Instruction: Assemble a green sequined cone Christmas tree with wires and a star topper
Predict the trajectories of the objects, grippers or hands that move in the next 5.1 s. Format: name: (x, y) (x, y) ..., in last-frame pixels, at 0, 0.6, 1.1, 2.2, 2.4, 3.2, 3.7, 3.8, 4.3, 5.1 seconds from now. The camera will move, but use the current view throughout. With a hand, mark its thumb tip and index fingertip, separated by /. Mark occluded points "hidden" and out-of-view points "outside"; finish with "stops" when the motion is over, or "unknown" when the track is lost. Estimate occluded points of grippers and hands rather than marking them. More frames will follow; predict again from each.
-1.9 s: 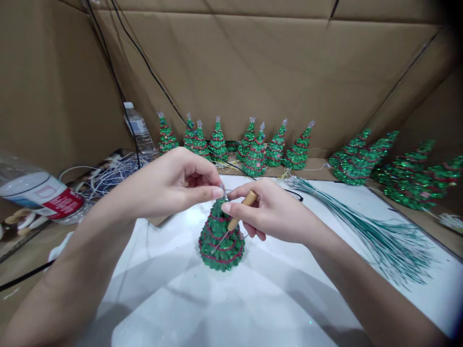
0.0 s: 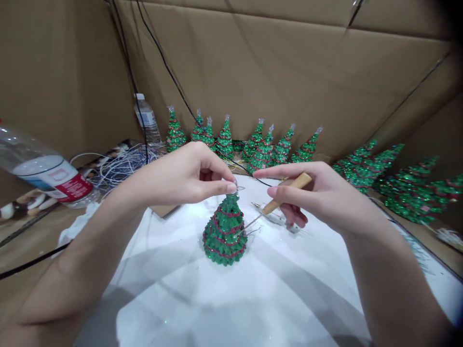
green sequined Christmas tree with red garland: (226, 232) (221, 233) (224, 236) (224, 236) (224, 236) (224, 236) (224, 236) (224, 236) (222, 244) (173, 232)
wooden-handled awl: (273, 204) (286, 190) (295, 177) (293, 173) (293, 172) (293, 173) (331, 151) (366, 134) (308, 201) (303, 202)
white hot glue gun: (276, 218) (276, 218) (276, 218) (276, 218) (276, 218) (276, 218) (276, 218) (276, 218) (276, 218) (284, 229)
left hand: (239, 189)/(234, 195) (235, 187)/(239, 187) (224, 201)/(239, 208) (224, 198)/(234, 209) (224, 200)/(234, 208) (223, 198)/(230, 211) (237, 186)/(248, 170) (243, 184)/(245, 167) (233, 196)/(224, 201) (168, 186)/(163, 179)
right hand: (266, 191)/(252, 175) (280, 170)/(267, 162) (301, 153)/(285, 149) (316, 138)/(305, 163) (316, 137)/(306, 163) (322, 133)/(299, 163) (383, 111)/(353, 126) (397, 117)/(368, 125) (315, 216)/(295, 206) (309, 225)/(298, 223)

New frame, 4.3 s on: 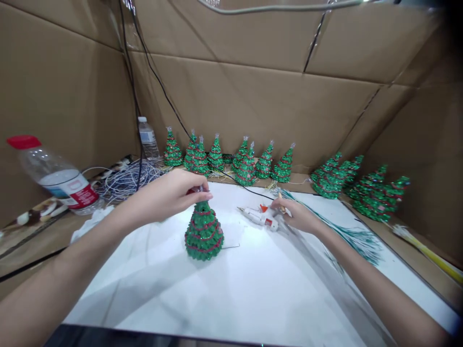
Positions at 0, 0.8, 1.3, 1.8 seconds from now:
green sequined Christmas tree with red garland: (204, 229) (168, 225) stops
wooden-handled awl: (281, 203) (278, 204) (260, 225) (251, 233)
white hot glue gun: (260, 218) (262, 227) (237, 246) (227, 249)
left hand: (211, 194)/(207, 199) (166, 188)/(163, 184) (217, 272)/(224, 260) (216, 274)/(227, 259)
right hand: (288, 216)/(272, 208) (283, 223)/(275, 222) (262, 250)/(257, 245) (249, 258)/(245, 253)

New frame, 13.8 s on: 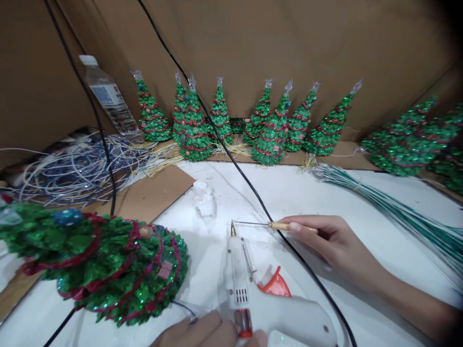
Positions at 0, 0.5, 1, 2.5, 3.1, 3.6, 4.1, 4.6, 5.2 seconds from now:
wooden-handled awl: (277, 226) (279, 224) (279, 219) (352, 212) (453, 256) (423, 309) (403, 321) outside outside
small crumpled white tissue: (205, 200) (205, 200) (205, 200) (192, 197) (333, 258) (326, 327) (309, 343) (298, 336) (287, 331)
right hand: (288, 225)/(275, 228) (293, 218)/(299, 246) (296, 217)/(296, 238) (397, 214)/(358, 229) outside/(429, 257) outside/(409, 305) outside/(397, 322) outside outside

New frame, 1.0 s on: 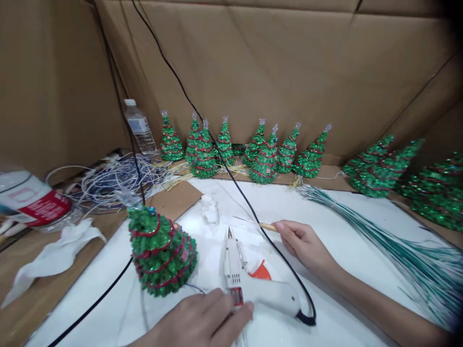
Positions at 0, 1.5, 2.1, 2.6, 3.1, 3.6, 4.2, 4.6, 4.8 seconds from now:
wooden-handled awl: (265, 226) (302, 217) (350, 242) (336, 273) (327, 281) (325, 294) (321, 315) (314, 321) (313, 320)
small crumpled white tissue: (210, 209) (201, 207) (278, 235) (274, 269) (265, 274) (261, 274) (258, 276) (257, 283) (258, 284)
right hand: (276, 223)/(278, 241) (318, 217)/(310, 230) (382, 253)/(346, 245) (368, 285)/(334, 275) (352, 289)/(326, 284) (349, 311)/(343, 306) (340, 339)/(349, 344) (336, 337)/outside (336, 337)/outside

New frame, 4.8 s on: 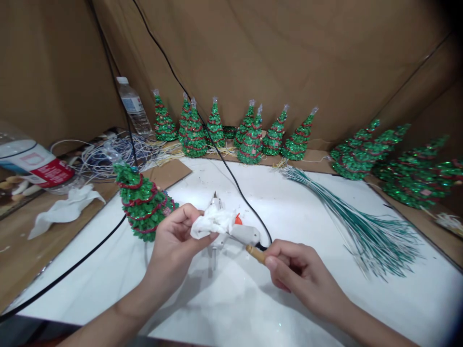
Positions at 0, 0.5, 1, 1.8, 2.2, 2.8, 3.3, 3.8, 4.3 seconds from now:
wooden-handled awl: (255, 252) (255, 255) (254, 261) (248, 268) stops
left hand: (219, 229)/(199, 232) (220, 230)/(200, 233) (220, 231)/(196, 236) (216, 233)/(178, 240) (213, 231)/(175, 239) stops
right hand: (264, 258)/(266, 276) (260, 263)/(264, 267) (258, 278)/(270, 285) (256, 281)/(262, 296) (253, 284)/(255, 291) (251, 279)/(260, 287) (257, 274)/(258, 284) (257, 273)/(258, 286) (257, 276)/(262, 293)

